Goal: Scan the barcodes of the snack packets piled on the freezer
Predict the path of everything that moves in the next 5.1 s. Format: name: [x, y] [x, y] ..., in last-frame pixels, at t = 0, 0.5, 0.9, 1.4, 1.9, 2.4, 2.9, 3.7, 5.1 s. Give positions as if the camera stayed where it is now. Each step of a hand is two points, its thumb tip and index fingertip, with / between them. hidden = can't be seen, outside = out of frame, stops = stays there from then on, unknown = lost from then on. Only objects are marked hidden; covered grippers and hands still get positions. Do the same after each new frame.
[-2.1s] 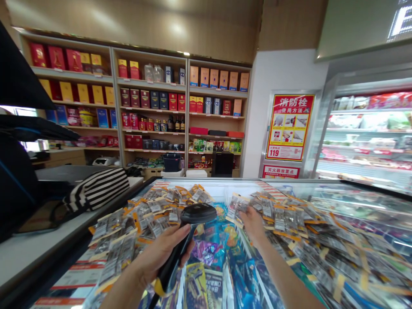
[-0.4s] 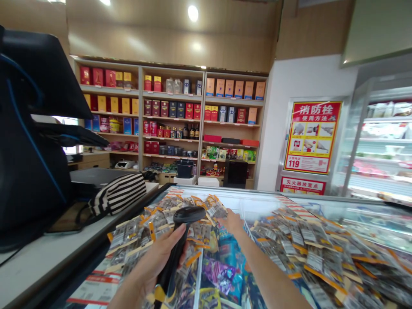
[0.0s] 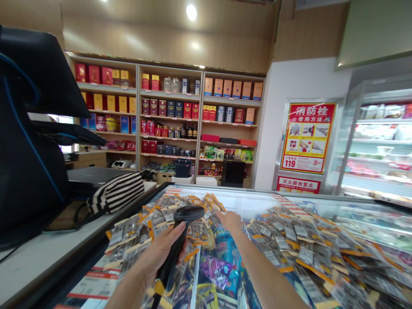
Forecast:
black handheld barcode scanner: [180, 233] [186, 238] [196, 245] [196, 247] [189, 241] [195, 247] [196, 248] [194, 247] [192, 247]
clear snack packet with orange edges: [216, 209] [239, 210] [245, 221] [246, 223] [232, 222] [244, 216] [243, 218] [245, 216] [254, 218]
left hand: [185, 222]/[185, 239] [192, 229]/[190, 246] [202, 236]/[200, 253] [204, 237]/[199, 256] [198, 233]/[194, 253] [201, 238]/[201, 256] [202, 237]/[203, 253] [201, 236]/[198, 254] [201, 238]/[197, 254]
right hand: [219, 212]/[226, 216] [246, 209]/[246, 206] [252, 214]/[251, 212] [253, 212]/[249, 212] [236, 224]/[238, 207] [242, 223]/[240, 219] [243, 222]/[240, 218] [245, 222]/[242, 220] [258, 213]/[255, 207]

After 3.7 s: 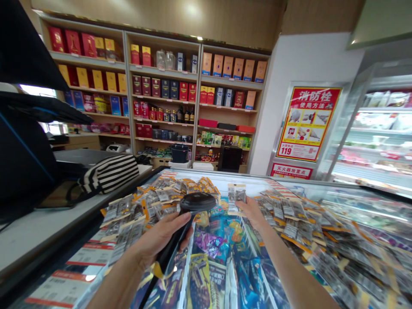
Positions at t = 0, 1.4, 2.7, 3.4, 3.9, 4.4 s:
black handheld barcode scanner: [184, 223] [182, 223] [160, 215] [174, 221] [170, 232] [152, 276]
clear snack packet with orange edges: hidden hidden hidden [199, 223] [220, 208] [236, 228]
left hand: [192, 213]/[189, 229] [191, 215]/[188, 229] [166, 205]/[168, 219] [182, 208]/[182, 225] [178, 218]/[177, 235] [165, 251]/[161, 285]
right hand: [237, 203]/[234, 201] [250, 195]/[247, 189] [195, 194]/[198, 192] [199, 244]/[201, 219] [228, 213]/[223, 212] [244, 225]/[240, 222]

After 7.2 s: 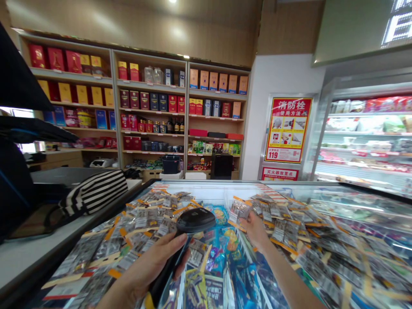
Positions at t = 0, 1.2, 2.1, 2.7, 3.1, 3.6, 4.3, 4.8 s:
black handheld barcode scanner: [182, 241] [138, 252] [161, 258] [171, 263] [142, 263] [120, 277] [86, 287] [155, 284]
clear snack packet with orange edges: [197, 255] [197, 255] [230, 221] [233, 220] [268, 202] hidden hidden hidden
clear snack packet with orange edges: hidden hidden hidden hidden hidden hidden [193, 222] [220, 223]
left hand: [188, 234]/[188, 248] [151, 233]/[149, 251] [171, 246]/[170, 267] [176, 248]/[178, 269] [152, 244]/[154, 262] [133, 255]/[135, 274] [107, 261]/[107, 283] [169, 261]/[168, 287]
right hand: [240, 220]/[238, 212] [230, 226]/[231, 226] [233, 229]/[230, 221] [235, 227]/[232, 222] [264, 208]/[262, 204] unknown

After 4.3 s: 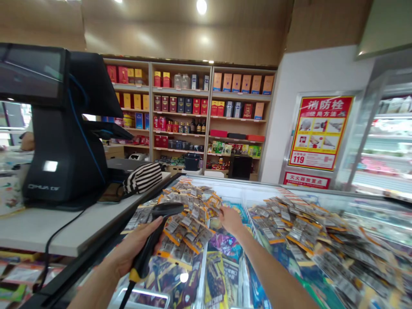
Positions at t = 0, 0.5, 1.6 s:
black handheld barcode scanner: [154, 231] [197, 236] [165, 232]
clear snack packet with orange edges: [216, 209] [240, 212] [299, 208]
left hand: [165, 219]/[164, 232] [206, 223]/[205, 240] [175, 218]/[174, 231]
right hand: [222, 213]/[220, 214] [246, 218]/[241, 215] [294, 206]/[305, 203]

